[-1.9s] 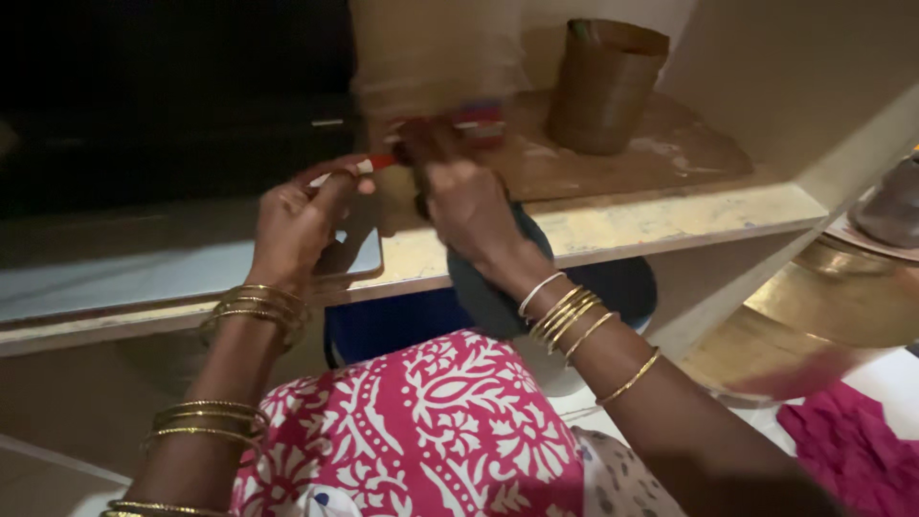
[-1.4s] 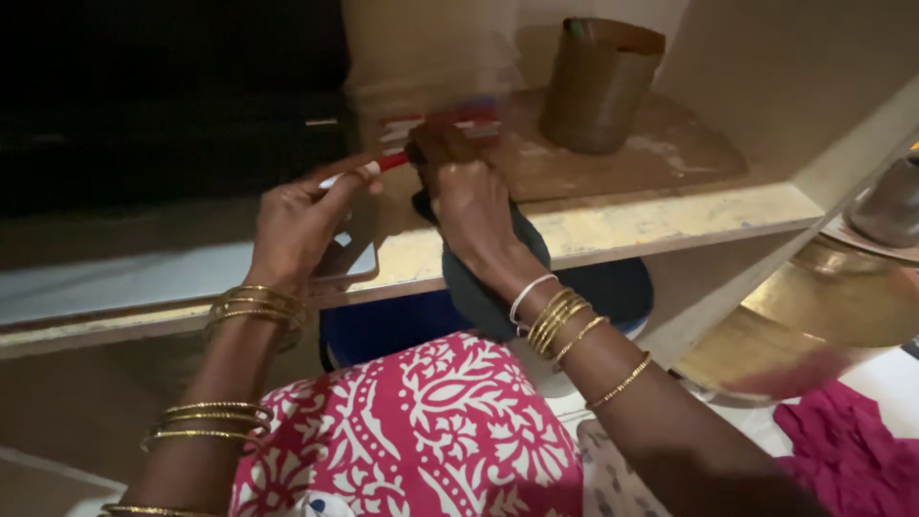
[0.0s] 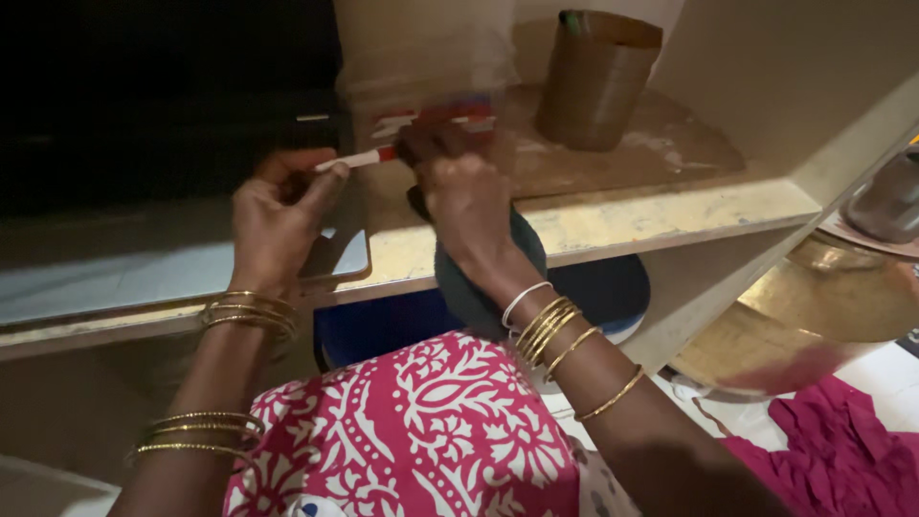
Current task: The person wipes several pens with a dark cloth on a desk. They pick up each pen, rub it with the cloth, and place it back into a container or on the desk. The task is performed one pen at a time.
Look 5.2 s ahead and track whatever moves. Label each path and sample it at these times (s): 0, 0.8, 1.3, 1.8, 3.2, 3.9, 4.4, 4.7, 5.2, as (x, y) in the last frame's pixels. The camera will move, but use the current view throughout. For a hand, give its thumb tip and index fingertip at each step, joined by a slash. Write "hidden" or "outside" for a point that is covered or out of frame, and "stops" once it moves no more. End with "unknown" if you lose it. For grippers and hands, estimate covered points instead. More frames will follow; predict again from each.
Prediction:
dark green cloth: (471, 276) (468, 282) (471, 278) (468, 275) (466, 273) (509, 242) (551, 246) (550, 243) (551, 212)
red and white pen: (379, 155) (351, 184) (362, 169) (367, 155) (354, 191) (334, 106) (489, 52) (486, 73) (465, 40)
clear plastic box lid: (425, 63) (425, 63) (425, 63) (425, 63) (425, 63) (425, 63) (425, 63) (447, 65) (456, 15)
left hand: (349, 183)/(338, 172) (354, 187)/(343, 172) (355, 181)/(342, 169) (329, 166)/(322, 152) (333, 185)/(357, 213) (361, 115)/(356, 105) (397, 139)/(389, 79) (396, 120)/(395, 79) (364, 15)/outside
right hand: (432, 184)/(435, 186) (388, 208)/(381, 179) (407, 195)/(391, 163) (418, 167)/(414, 145) (420, 178)/(417, 180) (477, 111)/(465, 95) (529, 79)/(517, 60) (529, 84)/(517, 65) (513, 43)/(498, 33)

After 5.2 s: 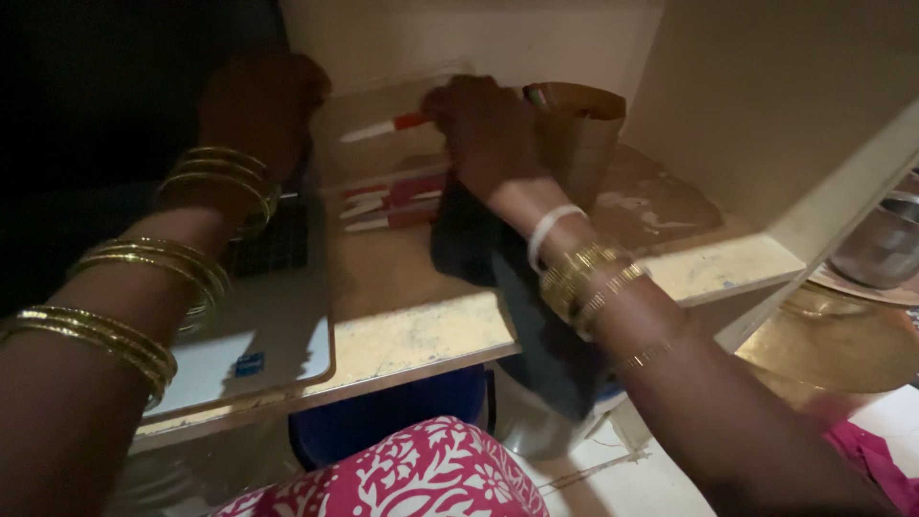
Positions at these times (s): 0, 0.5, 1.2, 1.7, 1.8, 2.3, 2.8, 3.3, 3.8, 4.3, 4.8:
dark green cloth: (505, 287) (543, 267) (648, 249) (652, 235) (648, 237) (631, 221) (442, 304) (439, 328) (441, 317) (436, 306) (426, 316)
clear pen with purple cap: hidden hidden hidden hidden hidden (486, 5) (249, 202) (269, 221) (287, 238) (306, 255) hidden
clear plastic box lid: (391, 98) (408, 133) (360, 142) stops
left hand: (294, 108)/(314, 88) (340, 141)/(340, 136) (514, 113)/(529, 61) (526, 146)/(540, 72) (529, 130)/(550, 67) (493, 70)/outside (227, 264)/(235, 241) (264, 304)/(270, 317) (268, 301)/(285, 298) (278, 296)/(290, 305) (250, 307)/(262, 289)
right hand: (448, 124)/(432, 115) (506, 105)/(514, 94) (589, 56)/(598, 49) (547, 82)/(586, 94) (547, 79)/(576, 73) (506, 7)/outside (409, 127)/(436, 97) (299, 300)/(263, 252) (320, 288)/(285, 250) (426, 213)/(427, 195) (314, 311)/(273, 269)

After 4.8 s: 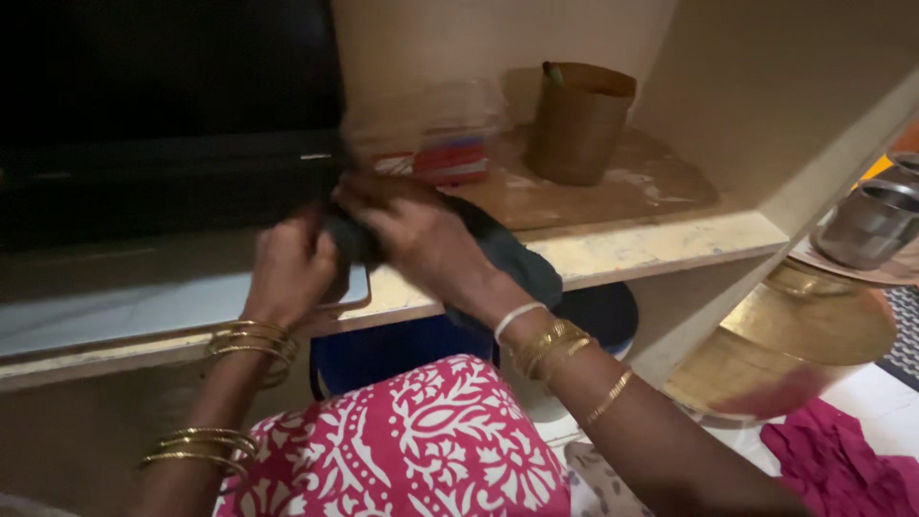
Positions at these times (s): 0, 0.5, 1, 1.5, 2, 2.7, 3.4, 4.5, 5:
dark green cloth: (485, 251) (496, 252) (499, 247) (444, 283) (493, 267) (475, 282) (488, 267) (451, 289) (453, 294)
left hand: (331, 235)/(338, 222) (349, 220)/(356, 220) (336, 220)/(354, 209) (371, 209)/(364, 231) (315, 162)/(322, 161) (313, 222)/(331, 219) (289, 218)/(301, 220) (324, 210)/(339, 241) (324, 212)/(339, 212)
right hand: (390, 239)/(362, 198) (403, 215)/(378, 187) (415, 203)/(391, 176) (401, 165)/(396, 144) (380, 205)/(363, 171) (425, 203)/(384, 184) (484, 176)/(470, 147) (389, 213)/(360, 186) (383, 222)/(356, 197)

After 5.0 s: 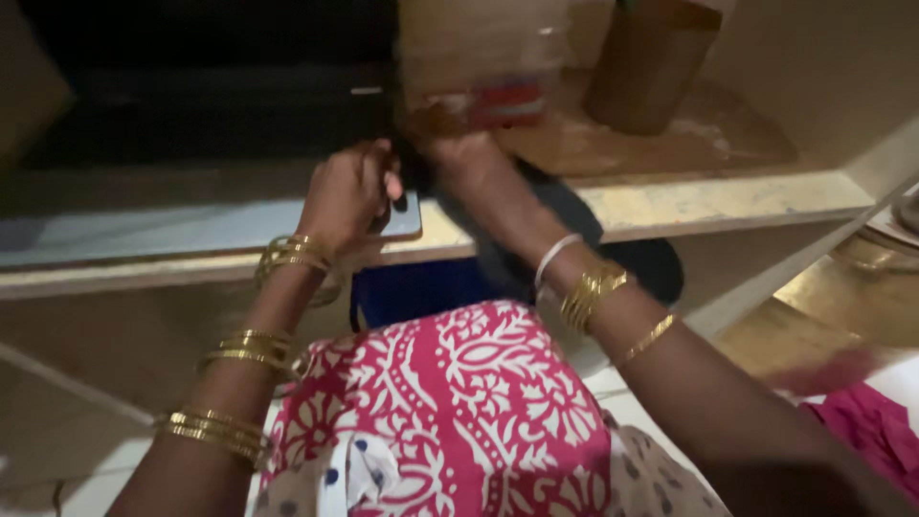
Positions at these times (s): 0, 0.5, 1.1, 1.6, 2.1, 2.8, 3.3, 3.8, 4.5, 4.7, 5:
dark green cloth: (510, 237) (542, 210) (520, 225) (524, 224) (527, 213) (526, 212) (534, 219) (529, 217) (519, 220) (533, 220) (502, 221)
clear pen with purple cap: hidden hidden (407, 143) hidden hidden (412, 131) (391, 140) (410, 133) (372, 86) (324, 105) (329, 81)
left hand: (382, 145)/(396, 147) (377, 155)/(403, 158) (396, 154)/(410, 158) (385, 137)/(408, 165) (383, 144)/(398, 148) (390, 155)/(388, 145) (377, 150)/(376, 139) (374, 149)/(379, 138) (366, 130)/(362, 107) (377, 135)/(383, 119) (334, 121)/(355, 116)
right hand: (442, 157)/(417, 129) (456, 144)/(431, 107) (453, 137)/(428, 110) (441, 137)/(417, 107) (433, 143)/(406, 109) (456, 126)/(439, 95) (449, 139)/(425, 105) (459, 139)/(445, 117) (452, 146)/(442, 134) (425, 163)/(422, 146) (488, 131)/(494, 108)

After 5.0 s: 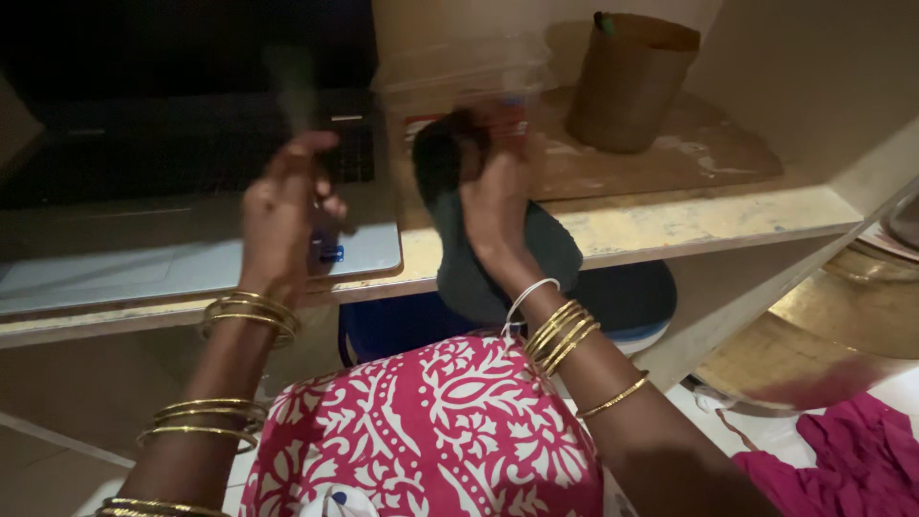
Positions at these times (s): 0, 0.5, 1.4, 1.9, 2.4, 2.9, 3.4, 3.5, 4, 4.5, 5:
dark green cloth: (481, 244) (516, 237) (494, 263) (529, 221) (547, 221) (523, 220) (678, 204) (715, 195) (695, 174) (695, 166) (648, 158)
clear pen with purple cap: (299, 115) (344, 128) (421, 150) (482, 75) (494, 51) hidden hidden hidden hidden hidden hidden
clear plastic box lid: (461, 68) (461, 68) (461, 68) (460, 66) (471, 53) (477, 10) (532, 30) stops
left hand: (305, 154)/(328, 148) (357, 180)/(365, 214) (381, 172)/(382, 165) (387, 105)/(386, 51) (397, 74)/(392, 76) (391, 17)/(386, 18) (441, 51)/(431, 59) (473, 10)/(469, 9) (621, 48)/(635, 3) (616, 66)/outside outside
right hand: (463, 157)/(468, 134) (428, 169)/(390, 133) (440, 148)/(427, 144) (544, 68)/(538, 60) (531, 64)/(531, 33) (469, 71)/(468, 51) outside outside (649, 3)/outside (653, 12)/outside outside

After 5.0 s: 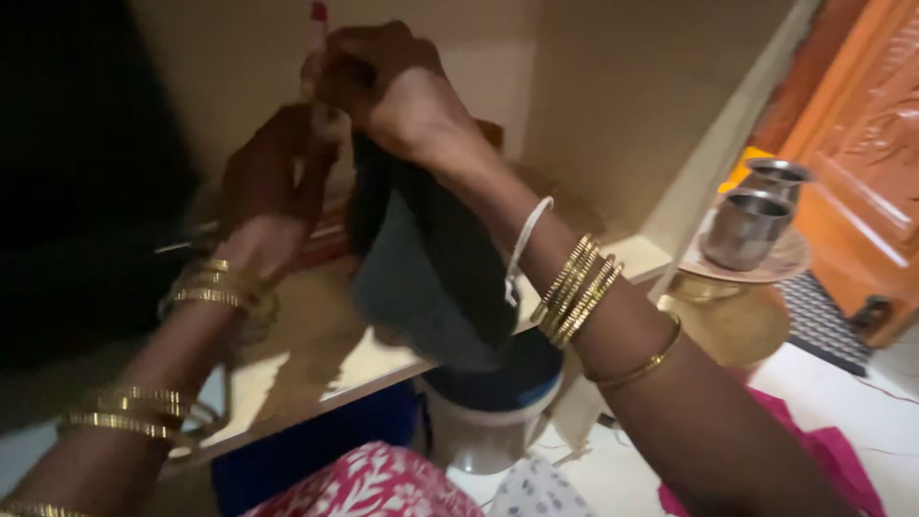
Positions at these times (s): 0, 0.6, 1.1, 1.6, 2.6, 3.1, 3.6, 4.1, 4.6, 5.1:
dark green cloth: (428, 258) (357, 364) (328, 368) (341, 360) (342, 363) (338, 356) (324, 363) (321, 370) (332, 361) (328, 367)
clear pen with red cap: (319, 69) (245, 294) (188, 316) (190, 330) (184, 324) (188, 319) (192, 315) (192, 296) (205, 274) (184, 312)
left hand: (332, 146)/(321, 116) (221, 329)/(217, 354) (155, 342)/(176, 341) (162, 341)/(183, 332) (165, 338)/(191, 360) (156, 337)/(185, 370) (152, 325)/(190, 371) (149, 324)/(189, 363) (146, 327)/(181, 358) (140, 332)/(177, 349)
right hand: (321, 77)/(323, 68) (293, 249)/(306, 224) (214, 304)/(182, 282) (214, 323)/(184, 297) (222, 322)/(182, 305) (208, 335)/(169, 314) (225, 305)/(192, 281) (203, 328)/(162, 308) (212, 314)/(167, 292) (220, 303)/(180, 279)

